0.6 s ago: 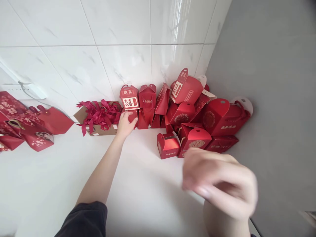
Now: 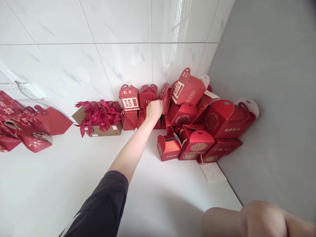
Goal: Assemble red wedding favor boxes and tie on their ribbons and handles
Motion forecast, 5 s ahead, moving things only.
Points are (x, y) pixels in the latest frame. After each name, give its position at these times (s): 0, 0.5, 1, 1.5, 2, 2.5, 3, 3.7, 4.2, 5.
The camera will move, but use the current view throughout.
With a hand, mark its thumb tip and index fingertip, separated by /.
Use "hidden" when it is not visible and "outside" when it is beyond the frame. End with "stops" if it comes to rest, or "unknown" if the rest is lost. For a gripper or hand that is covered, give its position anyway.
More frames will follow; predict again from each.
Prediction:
red floral favor box with gold lettering: (166, 97) (138, 127) (132, 164) (133, 166) (133, 157) (134, 153) stops
left hand: (163, 101)/(162, 104) (127, 129)/(128, 132) (120, 153)/(129, 150) (134, 160)/(132, 157) (118, 149)/(113, 157) (117, 149)/(114, 156) (122, 149)/(129, 158) (121, 113)/(121, 109) (117, 111)/(116, 111) (108, 112)/(109, 108)

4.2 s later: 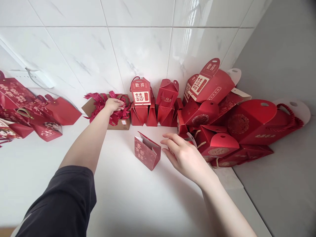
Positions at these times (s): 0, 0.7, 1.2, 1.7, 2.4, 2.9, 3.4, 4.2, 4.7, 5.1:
red ribbon handle with gold stud: hidden hidden hidden hidden hidden (107, 104) (105, 100) (103, 90) (147, 149) (152, 150)
left hand: (126, 104)/(124, 104) (117, 104)/(118, 100) (115, 110)/(113, 111) (110, 103)/(109, 106) (114, 116)/(114, 113) (104, 100)/(104, 100) unknown
right hand: (168, 149)/(163, 146) (164, 152)/(160, 150) (165, 152)/(162, 153) (164, 152)/(162, 153) (165, 152)/(164, 154) (165, 153)/(165, 156) (164, 154)/(165, 158) (163, 153)/(163, 155) (152, 160)/(147, 150) (157, 160)/(162, 158)

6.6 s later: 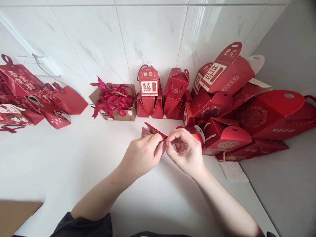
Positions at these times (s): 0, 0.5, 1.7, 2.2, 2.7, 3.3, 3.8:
red ribbon handle with gold stud: (165, 140) (159, 144) (165, 141) (169, 146) (176, 167) (170, 156) (164, 152)
left hand: (159, 143)/(159, 148) (168, 146)/(170, 144) (160, 141)/(163, 144) (162, 146)/(164, 150) (169, 161)/(171, 168) (163, 156)/(166, 157) (161, 147)/(164, 149)
right hand: (168, 144)/(169, 143) (172, 148)/(175, 147) (169, 144)/(165, 138) (173, 150)/(170, 148) (177, 172)/(178, 166) (175, 161)/(174, 159) (172, 152)/(171, 150)

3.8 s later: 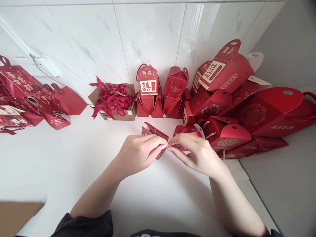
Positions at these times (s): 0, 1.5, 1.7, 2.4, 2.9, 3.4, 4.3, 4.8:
red ribbon handle with gold stud: (164, 151) (167, 142) (161, 146) (164, 150) (165, 154) (169, 151) stops
left hand: (161, 146)/(164, 148) (167, 142)/(169, 143) (170, 149)/(171, 147) (170, 163)/(164, 165) (167, 157)/(162, 155) (166, 148)/(168, 152) (168, 148)/(166, 150) (168, 151)/(167, 151)
right hand: (172, 151)/(171, 149) (176, 145)/(171, 141) (176, 147)/(174, 149) (173, 160)/(172, 162) (175, 156)/(171, 157) (176, 149)/(173, 150) stops

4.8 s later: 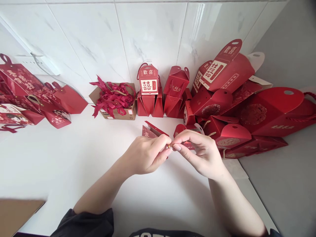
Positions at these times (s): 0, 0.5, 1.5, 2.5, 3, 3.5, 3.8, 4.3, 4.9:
red floral favor box with gold lettering: (155, 132) (155, 132) (155, 132) (156, 139) (157, 138) (154, 144) (156, 142) (160, 147) (160, 145)
red ribbon handle with gold stud: (168, 148) (169, 148) hidden (146, 155) (147, 160) (161, 156) (153, 163) (155, 145) (165, 133)
left hand: (169, 150)/(168, 150) (168, 150)/(168, 152) (162, 133)/(168, 130) (150, 131)/(156, 134) (152, 130)/(156, 132) (149, 134)/(153, 135) (147, 128)/(157, 124) (162, 138)/(167, 132) (157, 133)/(161, 137)
right hand: (175, 147)/(174, 148) (176, 148)/(176, 150) (163, 136)/(167, 146) (150, 162)/(153, 167) (152, 162)/(156, 165) (164, 150)/(168, 153) (159, 157)/(163, 158) (160, 146)/(158, 150) (172, 129)/(176, 133)

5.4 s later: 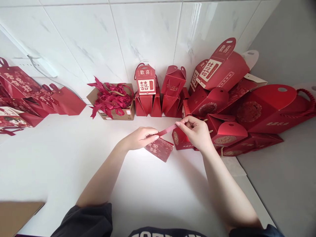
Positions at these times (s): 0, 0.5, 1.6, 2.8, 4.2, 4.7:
red ribbon handle with gold stud: (167, 130) (162, 120) (173, 122) (173, 120) (163, 136) (165, 135)
left hand: (160, 137)/(159, 143) (158, 127)/(159, 133) (161, 134)/(164, 131) (162, 136)/(163, 137) (158, 136)/(162, 140) (159, 137)/(162, 140)
right hand: (178, 123)/(182, 128) (179, 139)/(177, 140) (167, 139)/(169, 139) (165, 139)/(170, 137) (169, 139)/(163, 139) (167, 135)/(166, 136)

